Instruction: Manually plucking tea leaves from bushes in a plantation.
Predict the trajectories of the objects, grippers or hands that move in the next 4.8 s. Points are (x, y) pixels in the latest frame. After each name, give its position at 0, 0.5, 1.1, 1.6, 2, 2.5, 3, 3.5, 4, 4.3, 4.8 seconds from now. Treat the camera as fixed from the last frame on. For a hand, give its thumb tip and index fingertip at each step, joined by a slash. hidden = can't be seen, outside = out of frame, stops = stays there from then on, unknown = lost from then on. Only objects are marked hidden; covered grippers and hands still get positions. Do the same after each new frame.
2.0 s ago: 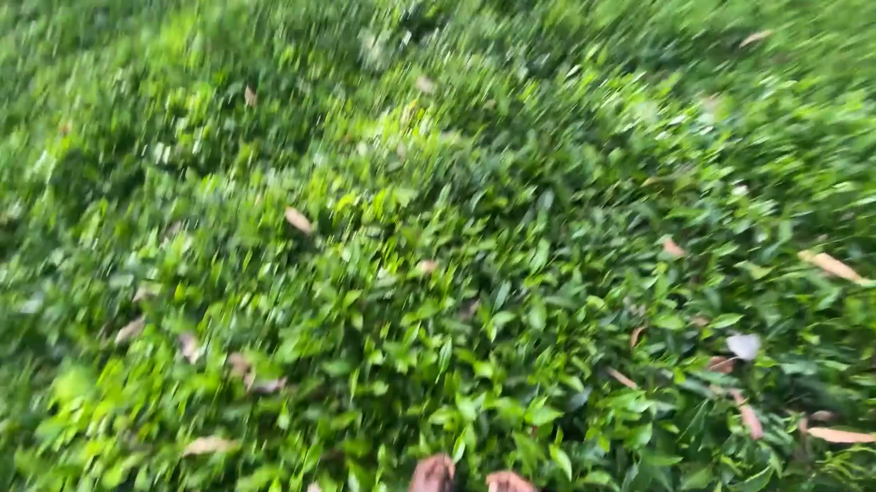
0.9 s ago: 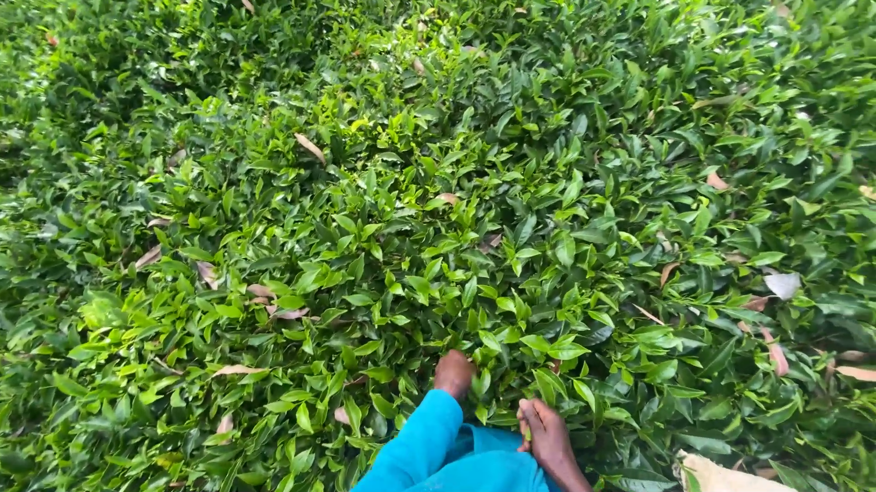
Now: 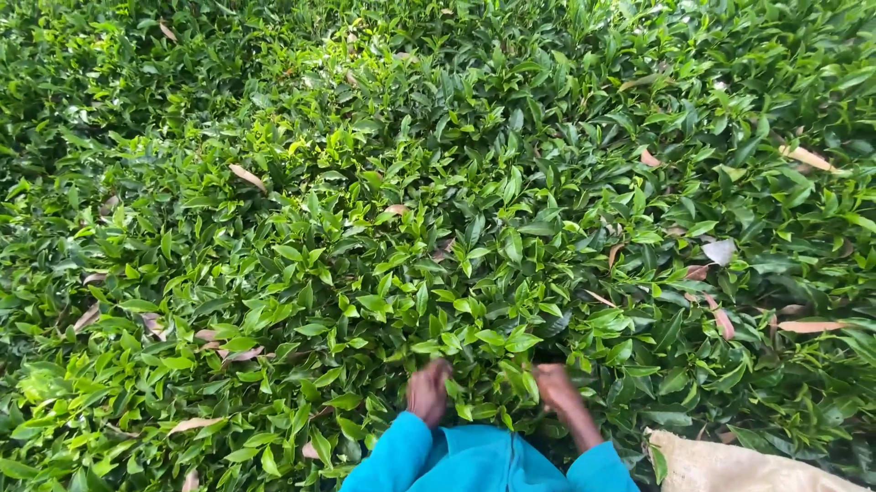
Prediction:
bunch of plucked green tea leaves: hidden hidden hidden hidden hidden hidden (428, 378) (451, 392) (440, 393) (433, 393) (489, 326)
bunch of plucked green tea shoots: (531, 384) (547, 364) hidden hidden hidden (512, 376) (502, 371) (527, 384) (480, 333) (478, 354) (509, 368)
left hand: (441, 369)/(454, 372) (416, 329)/(419, 348) (425, 336)/(422, 334) (436, 332)/(437, 329) (422, 324)/(428, 326) (450, 336)/(446, 345) (416, 348)/(429, 363) (444, 374)/(454, 400) (455, 373)/(458, 387) (434, 372)/(444, 382) (488, 308)/(499, 319)
right hand: (532, 370)/(529, 371) (538, 358)/(533, 361) (517, 366)/(513, 374) (499, 359)/(494, 370) (504, 352)/(498, 367) (524, 355)/(510, 357) (514, 350)/(505, 372) (516, 339)/(512, 365) (483, 311)/(478, 336) (469, 334)/(483, 346) (509, 374)/(498, 376)

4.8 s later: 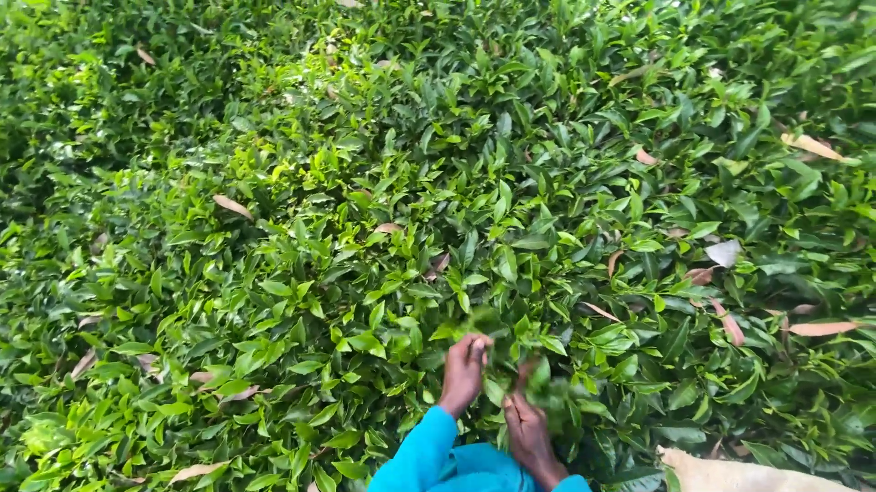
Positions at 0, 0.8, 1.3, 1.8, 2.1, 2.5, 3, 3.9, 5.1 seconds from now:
bunch of plucked green tea leaves: (483, 355) (531, 379) (529, 377) (538, 364) (543, 356) (551, 345) hidden hidden hidden
bunch of plucked green tea shoots: (508, 392) (561, 413) (578, 392) (575, 391) (569, 380) (580, 374) (590, 366) (605, 353) hidden
left hand: (480, 338)/(493, 345) (522, 347)/(534, 372) (530, 352)/(538, 361) (543, 341)/(542, 352) (505, 338)/(521, 366) (549, 326)/(556, 323) (567, 350)/(549, 360) (572, 359)/(572, 374) (578, 297)/(575, 317)
right hand: (507, 401)/(497, 402) (576, 392)/(557, 385) (583, 376)/(575, 383) (576, 355)/(571, 364) (578, 362)/(575, 359) (587, 351)/(577, 362) (589, 338)/(586, 348) (606, 346)/(600, 343) (697, 334)/(687, 344)

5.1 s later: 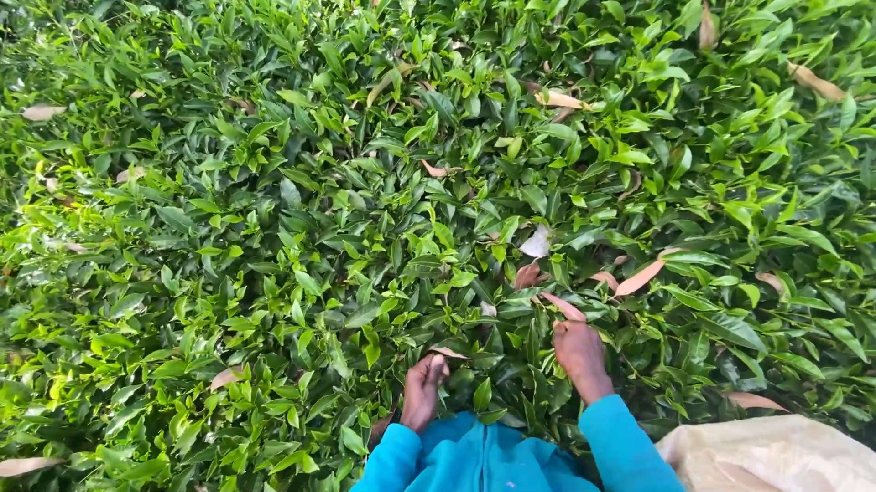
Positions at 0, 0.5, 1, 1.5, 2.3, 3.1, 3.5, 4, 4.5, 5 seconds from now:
bunch of plucked green tea leaves: hidden hidden hidden hidden hidden hidden (392, 302) (397, 307) (402, 311) (407, 316)
bunch of plucked green tea shoots: hidden hidden (539, 363) (499, 369) (481, 323) (478, 282) (483, 286) (468, 290) (453, 294) (479, 286)
left hand: (440, 357)/(448, 376) (439, 331)/(443, 322) (445, 309)/(450, 331) (444, 313)/(448, 330) (433, 300)/(443, 311) (450, 260)/(452, 268) (382, 287)/(393, 285) (397, 263)/(399, 270) (415, 276)/(407, 292) (391, 302)/(409, 316)
right hand: (556, 325)/(554, 335) (553, 341)/(562, 356) (546, 332)/(542, 338) (507, 342)/(500, 349) (487, 294)/(480, 286) (472, 269)/(473, 276) (475, 270)/(471, 276) (459, 290)/(454, 296) (458, 285)/(458, 290) (495, 258)/(496, 251)

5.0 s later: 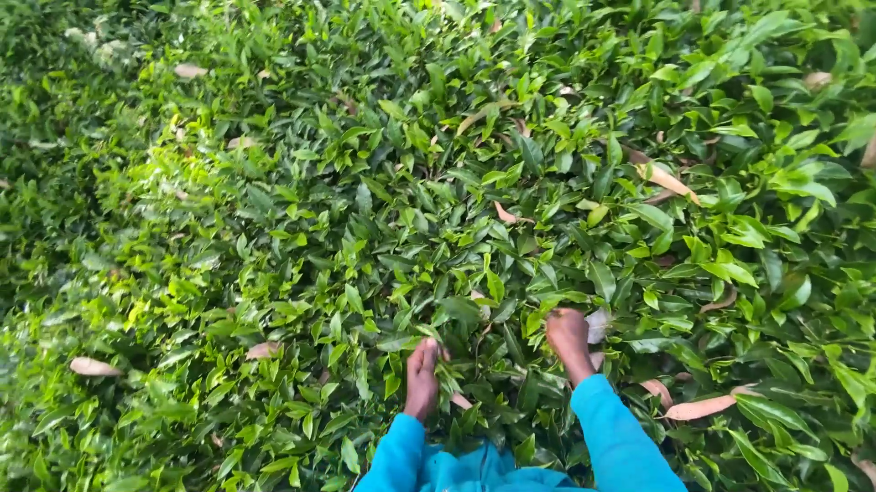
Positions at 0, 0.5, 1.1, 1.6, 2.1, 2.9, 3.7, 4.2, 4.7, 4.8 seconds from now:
bunch of plucked green tea leaves: (441, 358) (401, 382) hidden hidden hidden (327, 347) (334, 374) (242, 448) (274, 436) (265, 431)
bunch of plucked green tea shoots: (523, 346) (552, 346) (589, 379) (547, 378) (526, 363) (392, 307) (415, 315) (404, 308) (395, 302) (389, 309)
left hand: (430, 339)/(443, 358) (390, 359)/(401, 366) (440, 341)/(442, 345) (442, 342)/(435, 363) (318, 349)/(333, 346) (315, 329)/(326, 333) (340, 358)/(343, 369) (233, 420)/(249, 439) (270, 412)/(276, 399) (262, 399)/(271, 389)
right hand: (550, 322)/(553, 313) (553, 321)/(546, 323) (599, 338)/(590, 359) (525, 331)/(518, 330) (508, 328)/(502, 326) (386, 287)/(383, 286) (415, 292)/(415, 288) (421, 288)/(430, 302) (406, 306)/(396, 286) (381, 298)/(384, 303)

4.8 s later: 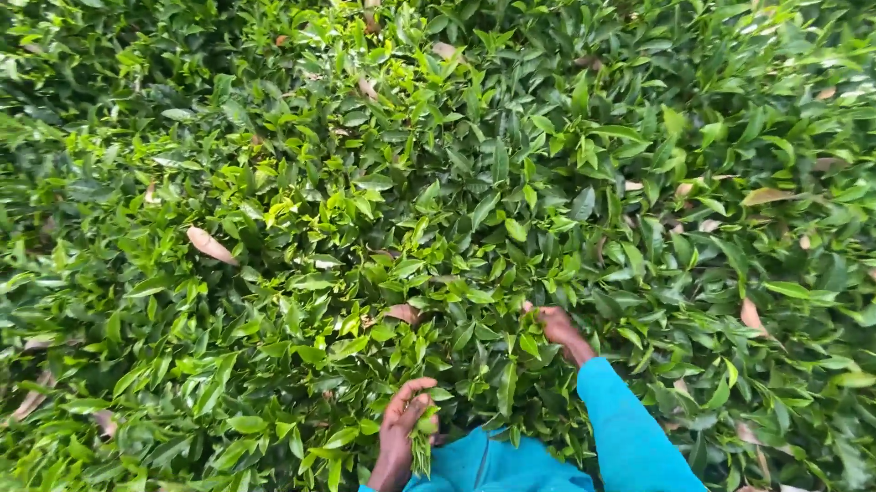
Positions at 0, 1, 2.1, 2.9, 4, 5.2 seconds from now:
bunch of plucked green tea leaves: (423, 433) (477, 371) (476, 387) (467, 382) (473, 398) (473, 420)
bunch of plucked green tea shoots: (534, 325) hidden (526, 272) (541, 261) (542, 220) (537, 179)
left hand: (426, 395)/(433, 384) (480, 344)/(482, 344) (473, 359)/(471, 358) (462, 355)/(460, 354) (464, 368)/(462, 367) (461, 390)/(458, 388)
right hand: (534, 312)/(527, 315) (549, 280)/(552, 289) (513, 264)/(518, 268) (541, 231)/(530, 241) (561, 183)/(551, 196) (552, 164)/(554, 159)

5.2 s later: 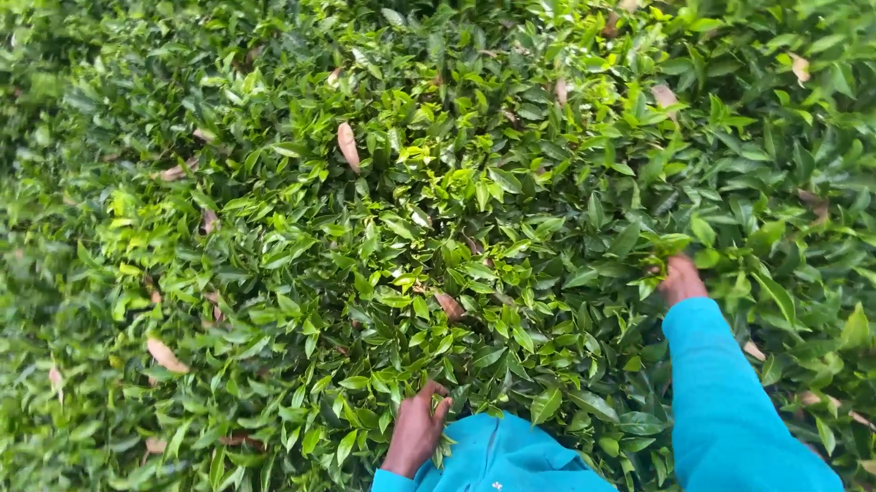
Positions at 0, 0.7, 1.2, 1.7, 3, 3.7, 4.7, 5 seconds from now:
bunch of plucked green tea leaves: (441, 429) (437, 443) (410, 453) hidden hidden hidden (398, 484) (407, 488)
bunch of plucked green tea shoots: (657, 267) (515, 255) (483, 279) (474, 336) (468, 341) (492, 366) (452, 360) hidden
left hand: (448, 399)/(448, 395) (437, 413)/(437, 408) (413, 431)/(415, 435) (412, 334)/(421, 332) (412, 332)/(421, 331) (473, 344)/(466, 360) (375, 451)/(388, 444) (383, 463)/(396, 462)
right hand: (684, 264)/(691, 261) (506, 232)/(513, 235) (471, 256)/(472, 270) (464, 348)/(473, 354) (459, 327)/(460, 329) (476, 360)/(480, 363) (444, 349)/(447, 358) (391, 355)/(407, 364)

